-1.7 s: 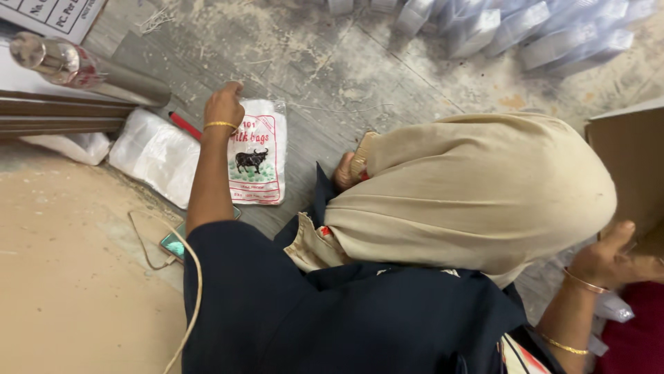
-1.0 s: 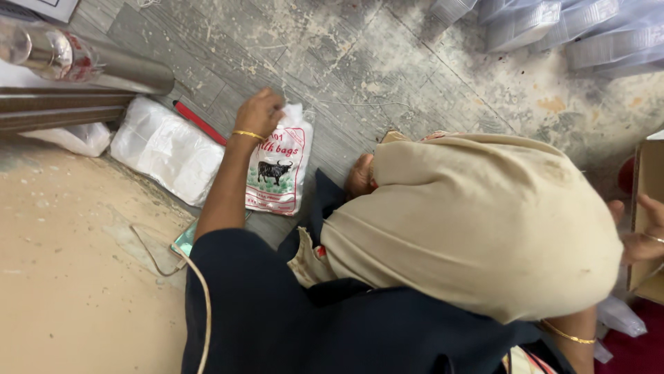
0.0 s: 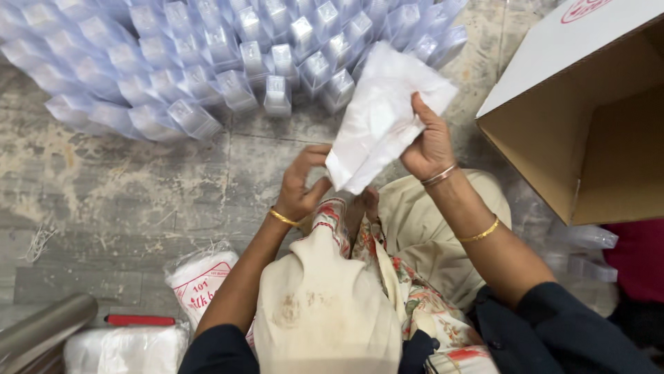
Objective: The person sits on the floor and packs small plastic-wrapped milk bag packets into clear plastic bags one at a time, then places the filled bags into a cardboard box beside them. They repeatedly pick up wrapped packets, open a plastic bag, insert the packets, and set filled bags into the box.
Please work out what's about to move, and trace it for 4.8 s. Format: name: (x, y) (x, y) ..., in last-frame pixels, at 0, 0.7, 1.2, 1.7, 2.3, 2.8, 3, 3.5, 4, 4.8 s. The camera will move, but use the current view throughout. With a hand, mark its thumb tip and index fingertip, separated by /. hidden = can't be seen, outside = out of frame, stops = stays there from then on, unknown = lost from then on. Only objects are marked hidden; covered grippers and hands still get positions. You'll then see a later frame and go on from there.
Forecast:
bunch of thin plastic bags: (384, 114) (427, 147) (442, 145) (402, 157) (395, 175) (404, 184) (390, 190) (377, 193) (388, 180) (415, 184)
stack of clear plastic containers: (337, 90) (337, 90) (338, 110) hidden hidden hidden (351, 148) stops
stack of clear plastic containers: (277, 96) (277, 96) (277, 96) (277, 96) (277, 96) (277, 96) (277, 96) (277, 96) (277, 96) (289, 123)
left hand: (325, 173)/(323, 159) (406, 128)/(405, 121) (346, 109)/(361, 89) (400, 144)/(394, 112) (405, 154)/(396, 135) (379, 165)/(378, 145) (401, 164)/(397, 159) (337, 147)/(335, 138) (295, 108)/(263, 91) (312, 141)/(300, 117)
right hand: (418, 94)/(405, 84) (452, 126)/(452, 111) (459, 138)/(475, 115) (416, 132)/(432, 128) (413, 133)/(418, 130) (432, 126)/(421, 135) (412, 141)/(398, 148) (379, 158)/(382, 158) (391, 152)/(402, 128) (437, 150)/(447, 148)

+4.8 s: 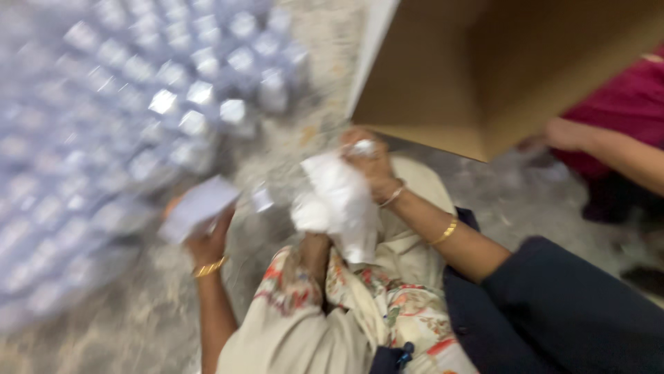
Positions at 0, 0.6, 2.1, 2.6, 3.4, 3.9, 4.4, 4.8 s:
bunch of thin plastic bags: (340, 199) (309, 234) (341, 198) (335, 219) (294, 236) (295, 243) (296, 241) (297, 249)
stack of clear plastic containers: (261, 197) (261, 197) (293, 168) (286, 167) stops
stack of clear plastic containers: (200, 208) (255, 203) (299, 150) stops
stack of clear plastic containers: (209, 140) (209, 140) (209, 140) (198, 155) (180, 253) stops
left hand: (235, 208)/(209, 195) (276, 230)/(249, 196) (274, 156)/(274, 147) (207, 156)/(180, 135) (250, 207)/(249, 207) (275, 217)/(262, 212) (273, 205)/(264, 214) (260, 230)/(267, 231)
right hand: (341, 158)/(348, 152) (298, 198)/(304, 198) (353, 180)/(359, 150) (333, 178)/(335, 169) (289, 189)/(288, 187) (282, 197)/(288, 191) (290, 194)/(293, 190) (288, 191)/(279, 200)

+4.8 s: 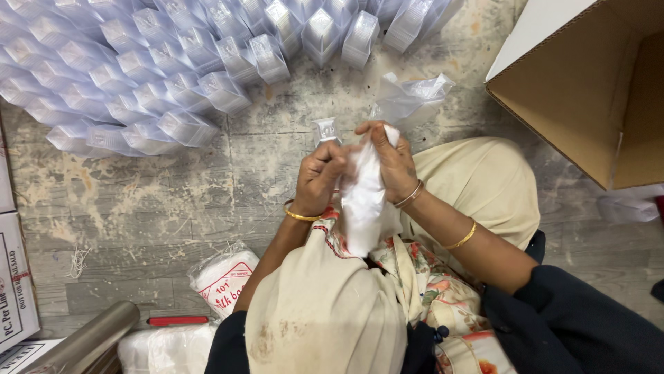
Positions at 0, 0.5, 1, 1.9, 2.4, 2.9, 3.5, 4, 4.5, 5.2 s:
open cardboard box: (589, 83) (589, 83) (589, 83) (589, 83) (589, 83) (589, 83) (589, 83) (589, 83) (589, 83) (619, 72)
bunch of thin plastic bags: (364, 192) (361, 177) (365, 183) (384, 180) (381, 183) (378, 204) (368, 191) (390, 163) (444, 204) (554, 161)
stack of clear plastic containers: (396, 105) (396, 105) (396, 105) (396, 105) (396, 105) (396, 105) (396, 105) (388, 112) (504, 183) (575, 24)
stack of clear plastic containers: (427, 89) (427, 89) (427, 89) (427, 89) (427, 89) (427, 89) (427, 89) (411, 101) (595, 188) outside
stack of clear plastic containers: (327, 131) (327, 131) (327, 131) (327, 131) (327, 131) (327, 131) (327, 131) (338, 133) (464, 155) outside
stack of clear plastic containers: (269, 58) (269, 58) (270, 56) (293, 110) (325, 132) (325, 132) (325, 132) (337, 128) (476, 149) outside
left hand: (343, 157)/(347, 162) (310, 114)/(304, 110) (274, 74)/(261, 31) (311, 116)/(280, 84) (326, 156)/(302, 104) (310, 188)/(318, 185) (306, 154)/(287, 124) (345, 142)/(341, 113) (413, 176)/(430, 133) (514, 56)/outside
right hand: (378, 134)/(363, 139) (340, 121)/(344, 107) (368, 147)/(368, 139) (391, 141)/(395, 145) (387, 144)/(387, 147) (381, 162)/(389, 170) (361, 152)/(369, 141) (367, 127)/(372, 103) (448, 176)/(452, 148) (580, 101)/(572, 105)

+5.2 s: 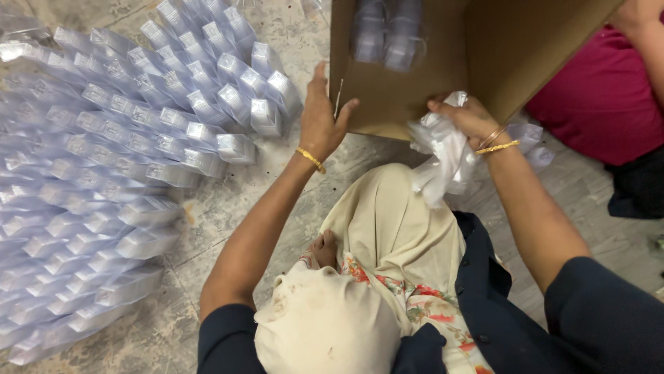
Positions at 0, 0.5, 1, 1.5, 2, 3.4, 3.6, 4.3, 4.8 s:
open cardboard box: (456, 57) (462, 65) (449, 74) stops
bunch of thin plastic bags: (444, 151) (420, 94) (422, 96) (358, 169) (328, 223) (326, 214) (319, 201) (336, 213) (342, 210)
stack of clear plastic containers: (266, 116) (266, 116) (261, 119) (286, 177) (251, 197) stops
stack of clear plastic containers: (237, 149) (237, 149) (237, 149) (237, 149) (237, 149) (237, 149) (237, 149) (264, 156) (278, 191)
left hand: (352, 100)/(317, 59) (339, 94)/(335, 50) (285, 98)/(265, 80) (276, 181)/(288, 169) (302, 185)/(296, 183) (262, 177)/(257, 175) (240, 177)/(218, 163) (282, 162)/(252, 138) (291, 206)/(266, 174)
right hand: (428, 100)/(431, 103) (407, 33)/(413, 24) (440, 75)/(453, 29) (377, 142)/(382, 125) (316, 185)/(323, 175) (289, 172)/(291, 164) (309, 173)/(311, 150) (327, 171)/(332, 168) (336, 155)/(339, 158)

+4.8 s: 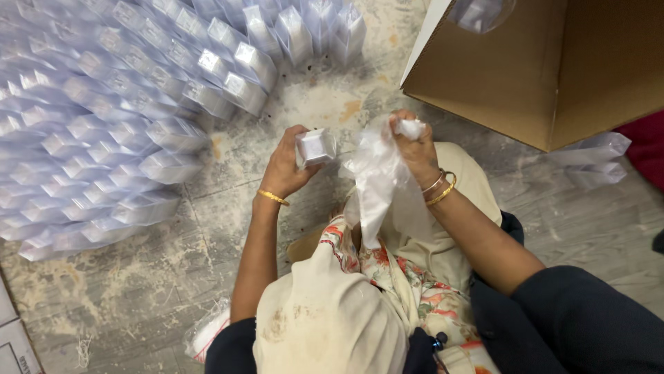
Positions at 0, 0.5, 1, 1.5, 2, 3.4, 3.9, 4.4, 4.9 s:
bunch of thin plastic bags: (379, 182) (371, 203) (357, 179) (385, 202) (393, 203) (345, 211) (343, 219) (341, 216) (336, 222)
stack of clear plastic containers: (314, 156) (314, 156) (339, 133) (354, 120) stops
stack of clear plastic containers: (314, 145) (314, 141) (314, 141) (364, 102) stops
stack of clear plastic containers: (349, 34) (349, 34) (349, 34) (349, 34) (343, 11) (272, 170) stops
left hand: (324, 165)/(307, 124) (332, 162)/(335, 170) (291, 144)/(288, 131) (333, 99)/(338, 96) (356, 27)/(365, 19) (333, 188)/(320, 168) (313, 168)/(318, 171) (327, 172)/(328, 170) (298, 174)/(303, 186)
right hand: (388, 121)/(391, 125) (374, 140)/(363, 145) (328, 127)/(328, 123) (384, 166)/(386, 162) (392, 171)/(392, 164) (345, 161)/(352, 151) (347, 152)/(340, 161) (340, 159)/(339, 163) (341, 158)/(332, 167)

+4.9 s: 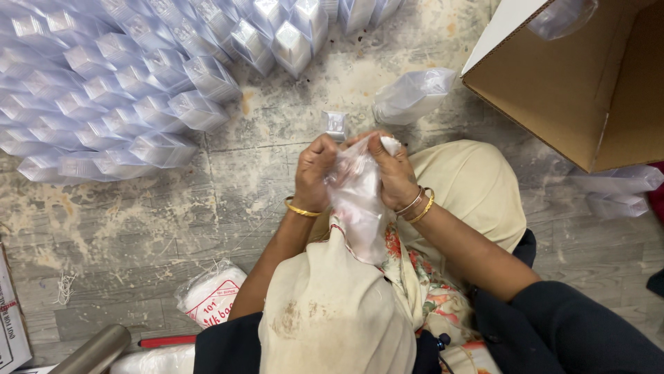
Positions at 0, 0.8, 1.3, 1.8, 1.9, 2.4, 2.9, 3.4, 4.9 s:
bunch of thin plastic bags: (361, 203) (358, 178) (379, 193) (382, 189) (379, 189) (370, 200) (354, 172) (395, 166) (521, 199)
stack of clear plastic containers: (394, 104) (394, 104) (394, 104) (394, 104) (394, 104) (394, 104) (394, 104) (397, 106) (593, 112)
stack of clear plastic containers: (431, 84) (431, 84) (431, 84) (431, 84) (431, 84) (431, 84) (431, 84) (424, 87) outside
stack of clear plastic containers: (335, 125) (335, 125) (335, 125) (335, 125) (335, 125) (330, 131) (327, 135) (325, 138) (561, 94)
stack of clear plastic containers: (292, 49) (292, 49) (313, 79) (329, 129) (329, 129) (329, 128) (329, 128) (331, 127) (660, 7)
left hand: (335, 144)/(335, 158) (294, 69)/(268, 41) (324, 92)/(306, 56) (334, 149)/(324, 105) (333, 151)/(328, 101) (350, 158)/(349, 162) (310, 114)/(307, 108) (342, 149)/(329, 111) (525, 112)/(538, 82)
right hand: (377, 138)/(365, 146) (357, 142)/(366, 123) (385, 139)/(390, 136) (395, 132)/(393, 133) (389, 135)/(392, 135) (378, 138)/(372, 146) (347, 116)/(352, 121) (397, 134)/(430, 101) (538, 133)/(550, 120)

